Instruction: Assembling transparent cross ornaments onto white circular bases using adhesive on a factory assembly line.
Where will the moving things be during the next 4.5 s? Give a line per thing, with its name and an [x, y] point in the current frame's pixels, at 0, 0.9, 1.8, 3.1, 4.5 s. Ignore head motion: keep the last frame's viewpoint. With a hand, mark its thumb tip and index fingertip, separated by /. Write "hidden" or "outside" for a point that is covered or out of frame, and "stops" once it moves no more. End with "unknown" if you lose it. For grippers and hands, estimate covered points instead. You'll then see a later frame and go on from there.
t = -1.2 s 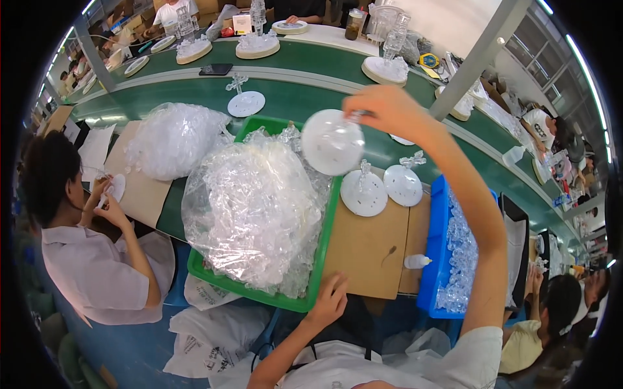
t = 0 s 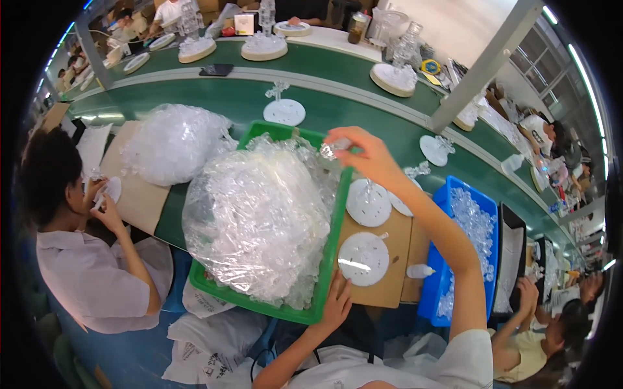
small clear plastic figurine: [333, 149] [378, 280] [367, 271] [329, 272] [322, 279]
left hand: [351, 299]/[350, 281] [359, 309]/[363, 292] [358, 310]/[366, 292] [333, 281]/[328, 263] [326, 286]/[320, 269]
right hand: [335, 157]/[329, 142] [374, 280]/[380, 282] [362, 274]/[374, 271] [361, 307]/[366, 291] [360, 311]/[360, 298]

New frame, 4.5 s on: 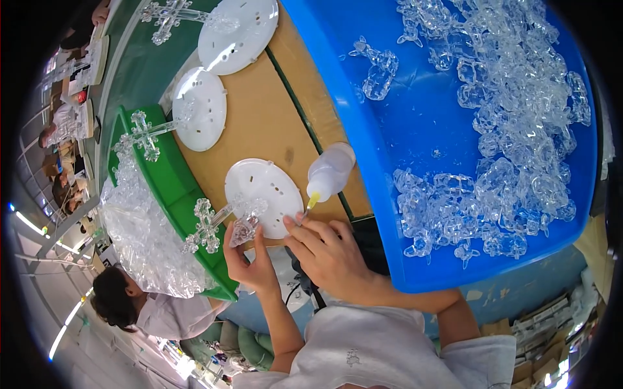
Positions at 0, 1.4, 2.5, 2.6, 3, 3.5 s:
small clear plastic figurine: [243, 230] [280, 215] [274, 211] [279, 199] [281, 180] [293, 206]
left hand: [257, 230]/[231, 224] [290, 212]/[273, 210] [289, 197]/[268, 192] [290, 197]/[269, 190] [270, 212]/[245, 183] [291, 233]/[272, 194]

